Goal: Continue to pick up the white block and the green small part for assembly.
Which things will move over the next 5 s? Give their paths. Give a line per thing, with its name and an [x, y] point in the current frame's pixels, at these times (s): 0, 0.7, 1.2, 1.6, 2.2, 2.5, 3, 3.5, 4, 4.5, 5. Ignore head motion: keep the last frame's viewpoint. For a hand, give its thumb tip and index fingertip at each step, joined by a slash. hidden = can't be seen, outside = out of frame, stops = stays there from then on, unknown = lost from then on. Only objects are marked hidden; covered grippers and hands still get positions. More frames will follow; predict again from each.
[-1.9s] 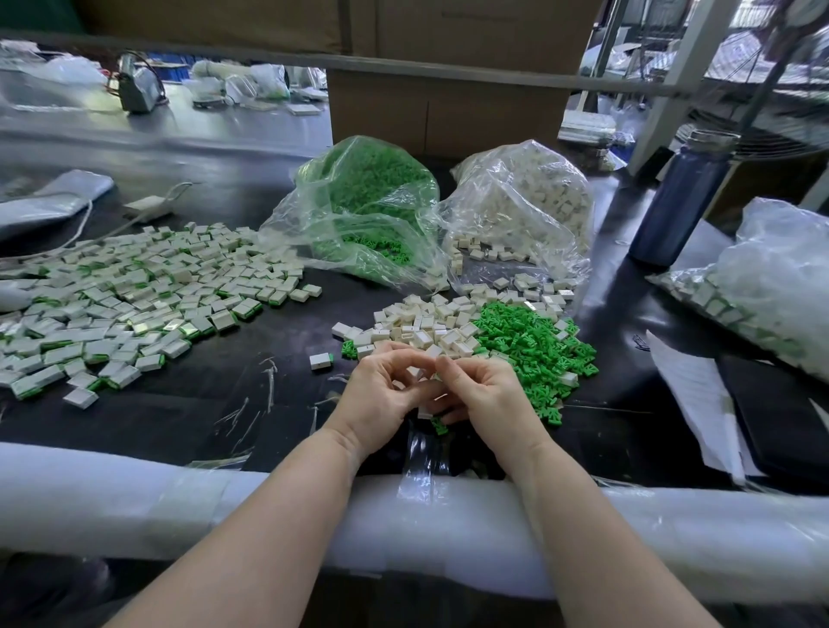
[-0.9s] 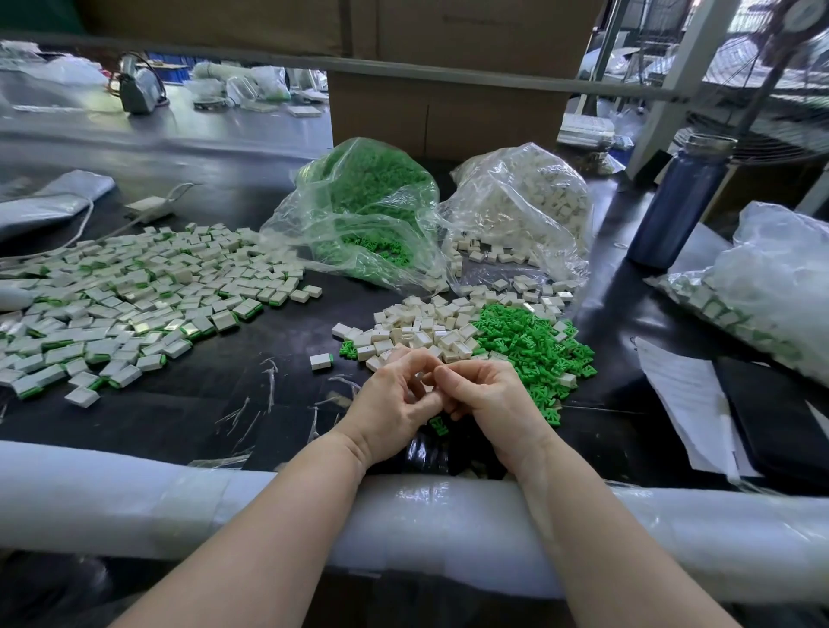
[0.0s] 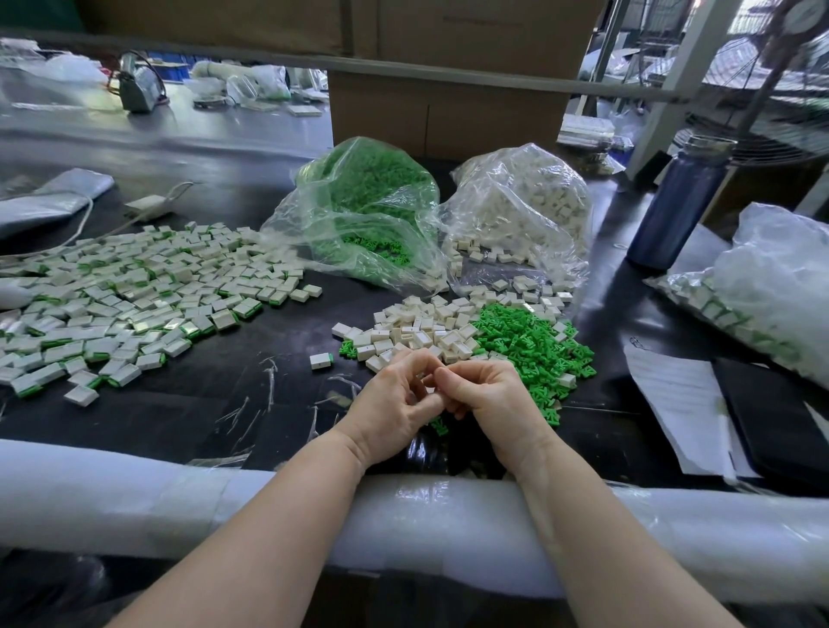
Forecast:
white block with green insert: [429, 378] [436, 370] [429, 364] [387, 364] [329, 365] stops
white block: hidden [425, 413] [425, 413] [425, 413] [425, 413] [428, 409] [434, 402] [436, 381] [428, 365] [431, 373] [434, 388]
small green part: [440, 426] [440, 426] [440, 426] [440, 426] hidden hidden hidden hidden [445, 366] [442, 371] [441, 387]
left hand: [444, 393]/[448, 383] [443, 374]/[442, 369] [434, 366]/[432, 364] [327, 347]/[334, 334] [416, 385]/[424, 394] [432, 397]/[431, 396] [436, 397]/[437, 388] [440, 383]/[440, 370] [427, 368]/[431, 359] [430, 370]/[432, 365] [432, 381]/[442, 379]
right hand: [429, 372]/[420, 385] [440, 359]/[434, 363] [445, 360]/[444, 361] [438, 376]/[439, 379] [427, 404]/[435, 404] [429, 413]/[429, 405] [445, 393]/[441, 384] [445, 371]/[441, 361] [447, 366]/[450, 362] [440, 372]/[445, 372] [438, 387]/[445, 378]

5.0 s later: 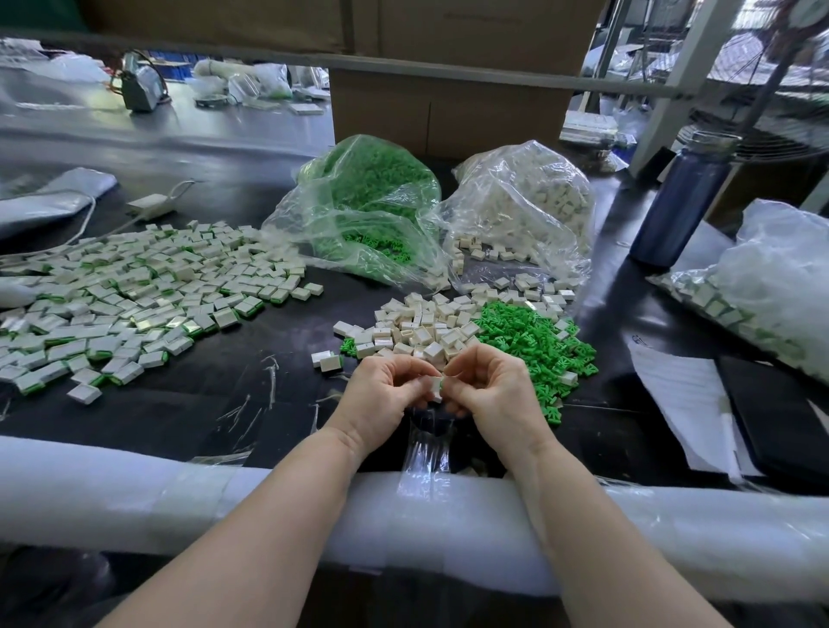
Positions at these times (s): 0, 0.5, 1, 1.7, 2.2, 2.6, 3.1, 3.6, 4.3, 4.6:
left hand: [433, 379]/[443, 377] [432, 368]/[447, 364] [436, 366]/[444, 372] [441, 380]/[446, 394] [443, 383]/[445, 397] [442, 386]/[444, 400] [444, 380]/[446, 396] [432, 377]/[442, 375] [444, 384]/[455, 379] [441, 388]/[454, 381]
right hand: [439, 385]/[446, 376] [439, 374]/[443, 370] [442, 365]/[443, 371] [440, 375]/[444, 388] [444, 380]/[448, 389] [443, 382]/[448, 392] [440, 376]/[444, 385] [438, 366]/[439, 375] [430, 368]/[422, 384] [431, 368]/[423, 385]

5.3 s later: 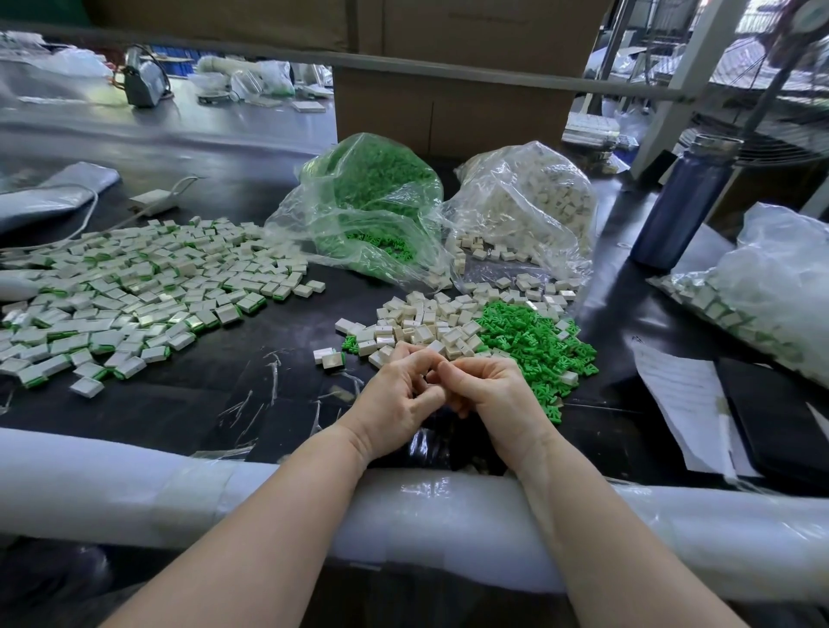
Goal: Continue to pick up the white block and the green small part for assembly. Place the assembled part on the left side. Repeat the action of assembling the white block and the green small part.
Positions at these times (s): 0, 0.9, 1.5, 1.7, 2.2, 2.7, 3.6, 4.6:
white block: hidden hidden hidden hidden hidden hidden [442, 370] [296, 372]
left hand: [442, 384]/[455, 381] [440, 386]/[453, 383] [441, 388]/[451, 384] [439, 385]/[451, 382] [447, 389]/[455, 386] [450, 381]/[457, 375] [448, 372]/[453, 364] [355, 356]/[332, 333]
right hand: [434, 365]/[425, 382] [433, 366]/[423, 384] [433, 368]/[427, 384] [433, 366]/[423, 381] [435, 371]/[426, 385] [434, 358]/[424, 380] [443, 362]/[445, 364] [504, 351]/[497, 351]

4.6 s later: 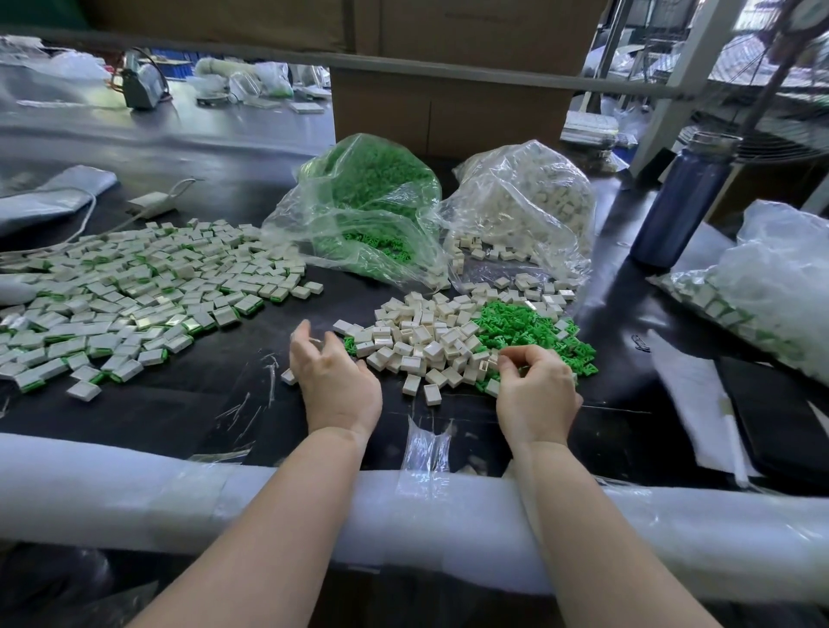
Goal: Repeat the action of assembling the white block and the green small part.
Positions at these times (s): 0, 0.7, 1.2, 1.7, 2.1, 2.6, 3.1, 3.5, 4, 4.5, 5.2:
white block: [433, 395] [433, 395] [431, 387] [422, 367] [425, 367] [431, 366] [433, 374] [434, 386] [433, 376] [433, 376] [440, 373]
small green part: hidden hidden hidden hidden hidden [445, 364] [439, 371] [440, 384] [441, 377] stops
left hand: [353, 357]/[330, 335] [422, 374]/[418, 366] [444, 384]/[431, 377] [432, 364]/[431, 359] [429, 369]/[433, 365] [432, 371]/[438, 360] [433, 374]/[441, 364] [433, 384]/[444, 376] [441, 384]/[446, 360] [433, 370]/[443, 380] [441, 372]/[450, 375]
right hand: [502, 352]/[495, 352] [484, 372]/[490, 364] [488, 360]/[492, 360] [490, 343]/[488, 348] [445, 361]/[449, 356] [449, 362]/[442, 355] [442, 371]/[434, 367] [437, 384]/[443, 376] [444, 371]/[445, 369] stops

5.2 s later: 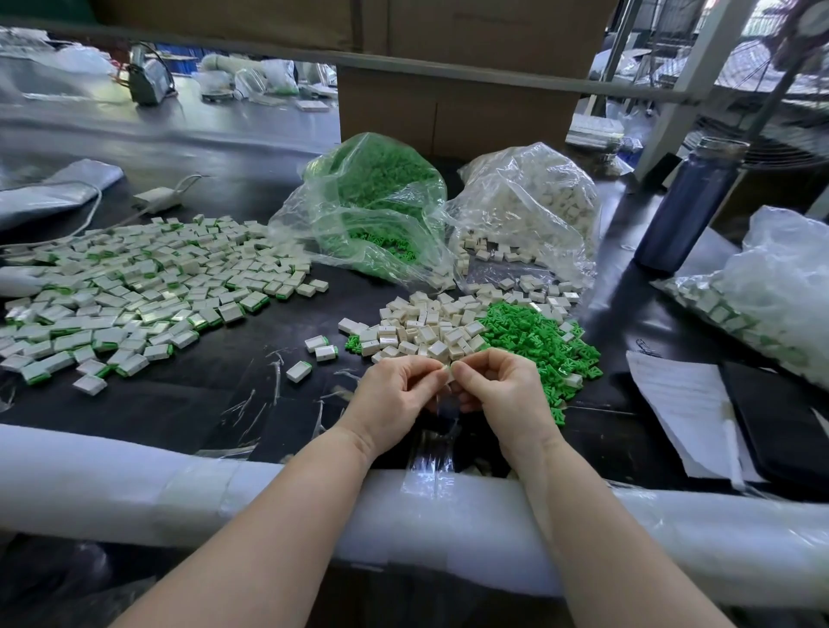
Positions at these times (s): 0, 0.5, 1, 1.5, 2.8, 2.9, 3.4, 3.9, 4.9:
left hand: [447, 372]/[455, 375] [434, 373]/[445, 372] [450, 373]/[457, 367] [447, 378]/[457, 369] [451, 391]/[461, 381] [451, 391]/[461, 381] [441, 369]/[449, 365] [449, 374]/[448, 371] [355, 352]/[343, 337]
right hand: [449, 367]/[451, 373] [441, 364]/[442, 371] [437, 359]/[422, 368] [437, 362]/[426, 372] [436, 374]/[429, 384] [437, 373]/[430, 383] [445, 357]/[436, 355] [445, 366]/[445, 368] [519, 355]/[514, 347]

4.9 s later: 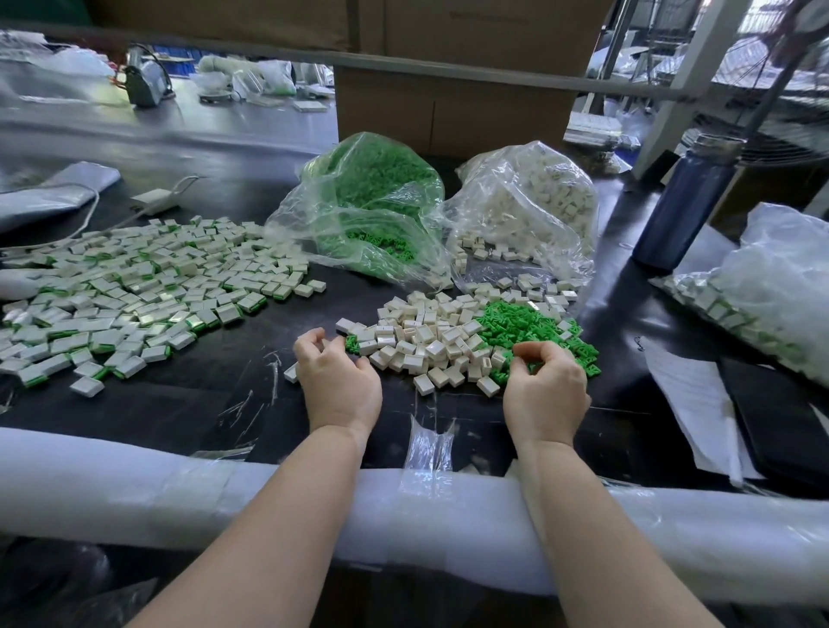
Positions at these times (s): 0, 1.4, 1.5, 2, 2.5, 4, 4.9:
white block: hidden [431, 365] [432, 364] [430, 367] [428, 362] [437, 380] [437, 391]
small green part: hidden [463, 350] [455, 356] [443, 365] [444, 364] [444, 380] [445, 387]
left hand: [352, 352]/[340, 337] [438, 374]/[436, 355] [436, 372]/[438, 355] [437, 369]/[440, 360] [434, 365]/[436, 354] [432, 374]/[447, 368] [435, 383]/[451, 376]
right hand: [517, 354]/[511, 346] [467, 352]/[463, 346] [458, 356]/[453, 350] [446, 363]/[442, 359] [448, 363]/[444, 358] [441, 382]/[450, 373] [443, 393]/[450, 385]

